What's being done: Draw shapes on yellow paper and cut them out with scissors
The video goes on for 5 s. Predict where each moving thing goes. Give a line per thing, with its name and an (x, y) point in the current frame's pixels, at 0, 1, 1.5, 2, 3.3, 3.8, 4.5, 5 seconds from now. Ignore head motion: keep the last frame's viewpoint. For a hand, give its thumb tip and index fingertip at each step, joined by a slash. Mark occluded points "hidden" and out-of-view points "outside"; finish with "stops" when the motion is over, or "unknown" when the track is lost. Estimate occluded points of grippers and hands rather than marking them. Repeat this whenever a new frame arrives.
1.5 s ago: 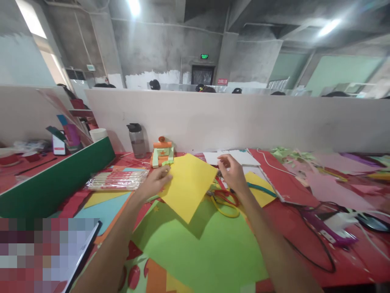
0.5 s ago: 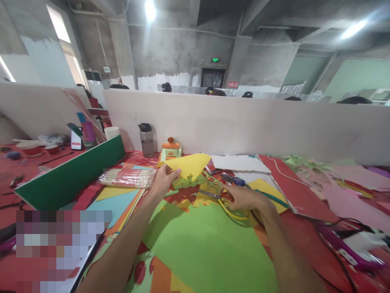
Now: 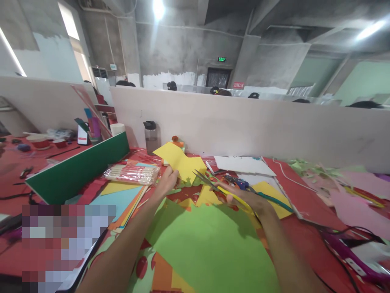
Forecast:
yellow paper sheet: (180, 163) (176, 148) (176, 149) (176, 149) (179, 149) stops
left hand: (178, 173)/(177, 174) (187, 166)/(185, 172) (185, 165)/(184, 169) (186, 165)/(185, 168) stops

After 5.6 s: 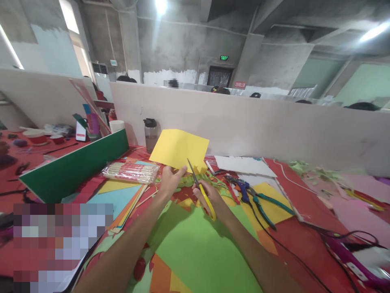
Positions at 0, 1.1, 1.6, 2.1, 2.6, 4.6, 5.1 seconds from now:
yellow paper sheet: (180, 151) (181, 160) (181, 159) (182, 159) stops
left hand: (189, 165)/(187, 167) (192, 169)/(189, 185) stops

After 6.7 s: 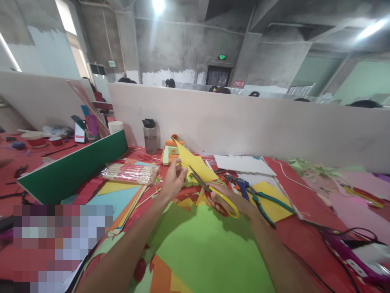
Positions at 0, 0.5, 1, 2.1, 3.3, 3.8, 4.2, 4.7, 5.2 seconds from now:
yellow paper sheet: (195, 165) (201, 168) (200, 169) (203, 169) (203, 169) (203, 169) (203, 165) (197, 162) (198, 162)

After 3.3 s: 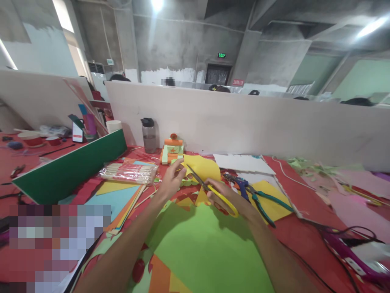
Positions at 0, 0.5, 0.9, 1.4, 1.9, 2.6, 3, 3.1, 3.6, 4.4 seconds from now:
yellow paper sheet: (202, 168) (202, 169) (202, 165) (196, 162) stops
left hand: (189, 167)/(189, 161) (189, 167)/(188, 160) (189, 167)/(185, 160) (191, 168)/(188, 165) (191, 169)/(190, 169) (193, 169)/(192, 175) (192, 169)/(192, 173) (192, 169)/(192, 173) (193, 170)/(192, 173) (189, 166)/(186, 166)

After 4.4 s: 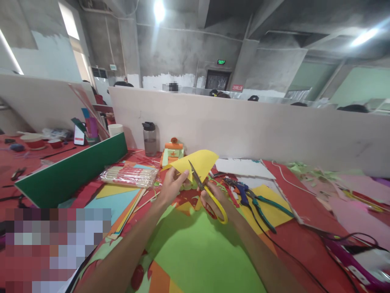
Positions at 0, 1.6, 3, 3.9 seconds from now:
yellow paper sheet: (196, 164) (199, 172) stops

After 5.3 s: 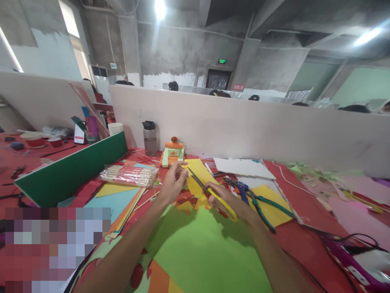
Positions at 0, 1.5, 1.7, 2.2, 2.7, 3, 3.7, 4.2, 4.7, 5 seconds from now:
yellow paper sheet: (199, 177) (197, 178) (197, 178) (197, 177) (197, 178) (197, 178) (196, 178) (193, 169) (195, 170) (196, 172)

